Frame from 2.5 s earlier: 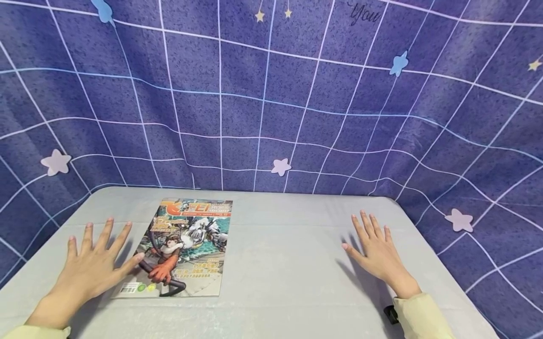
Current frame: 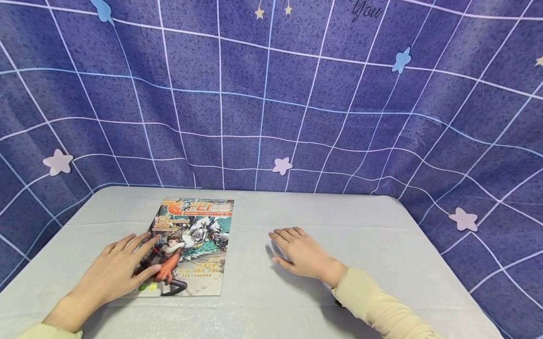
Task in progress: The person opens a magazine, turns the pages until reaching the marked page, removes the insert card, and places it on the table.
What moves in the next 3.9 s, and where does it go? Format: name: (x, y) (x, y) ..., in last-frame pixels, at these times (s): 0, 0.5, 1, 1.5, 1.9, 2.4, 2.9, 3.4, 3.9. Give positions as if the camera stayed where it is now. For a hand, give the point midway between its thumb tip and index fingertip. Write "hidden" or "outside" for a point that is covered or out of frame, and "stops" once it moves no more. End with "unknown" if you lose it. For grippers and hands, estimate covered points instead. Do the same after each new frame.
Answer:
left hand: (155, 252) (159, 256) (162, 261) (164, 268) (164, 273) (162, 279) stops
right hand: (265, 245) (250, 251) (236, 258) (224, 265) (216, 272) (208, 279) (206, 283) stops

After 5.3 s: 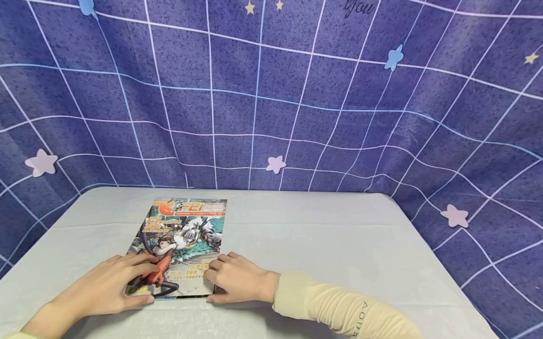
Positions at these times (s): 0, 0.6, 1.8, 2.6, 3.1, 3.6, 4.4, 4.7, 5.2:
magazine with illustrated cover: (175, 245) (175, 245) (175, 244) (175, 245) (174, 245) (173, 245) (170, 246) (167, 246) (164, 246)
left hand: (153, 285) (153, 285) (150, 285) (144, 276) (139, 265) (133, 256) (113, 244) (106, 241) (108, 242)
right hand: (202, 289) (203, 285) (200, 269) (205, 253) (205, 265) (203, 275) (201, 280) stops

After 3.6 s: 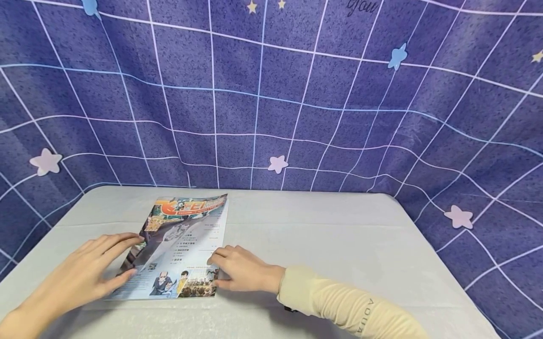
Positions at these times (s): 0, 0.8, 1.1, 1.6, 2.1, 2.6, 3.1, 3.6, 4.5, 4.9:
magazine with illustrated cover: (175, 244) (172, 245) (169, 245) (166, 245) (162, 245) (158, 245) (154, 245) (150, 245) (140, 245) (138, 245)
left hand: (135, 254) (115, 243) (108, 240) (111, 240) (109, 242) (109, 248) (105, 252) (105, 249) (107, 254) (110, 259)
right hand: (204, 274) (203, 280) (202, 282) (201, 283) (201, 283) (200, 286) stops

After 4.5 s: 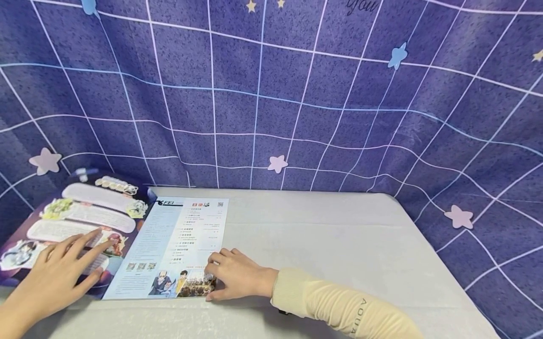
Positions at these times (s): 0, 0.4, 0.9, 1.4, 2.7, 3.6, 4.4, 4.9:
left hand: (106, 253) (109, 258) (109, 261) (110, 262) (125, 271) (139, 285) stops

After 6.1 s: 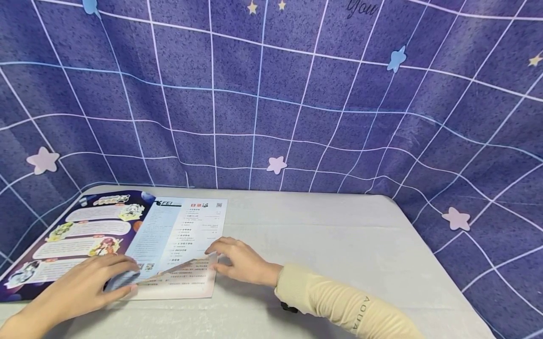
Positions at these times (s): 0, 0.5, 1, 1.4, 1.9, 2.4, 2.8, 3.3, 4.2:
left hand: (134, 281) (133, 269) (130, 257) (129, 256) (127, 258) (129, 257) (128, 261) (126, 260) (122, 258)
right hand: (203, 260) (205, 252) (205, 258) (204, 266) (203, 273) (204, 278) (203, 280) stops

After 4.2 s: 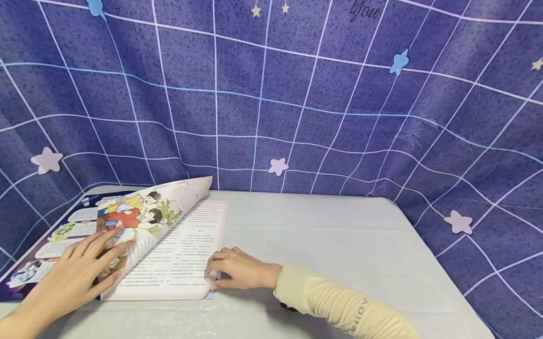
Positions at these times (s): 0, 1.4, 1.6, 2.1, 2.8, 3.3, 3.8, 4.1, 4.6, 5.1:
left hand: (125, 258) (122, 265) (122, 265) (122, 265) (121, 265) (120, 267) (114, 269) (113, 273) (115, 277) (116, 280)
right hand: (203, 282) (203, 281) (203, 281) (204, 280) (205, 278) (205, 277) (204, 274) (205, 272) (204, 271) (203, 264)

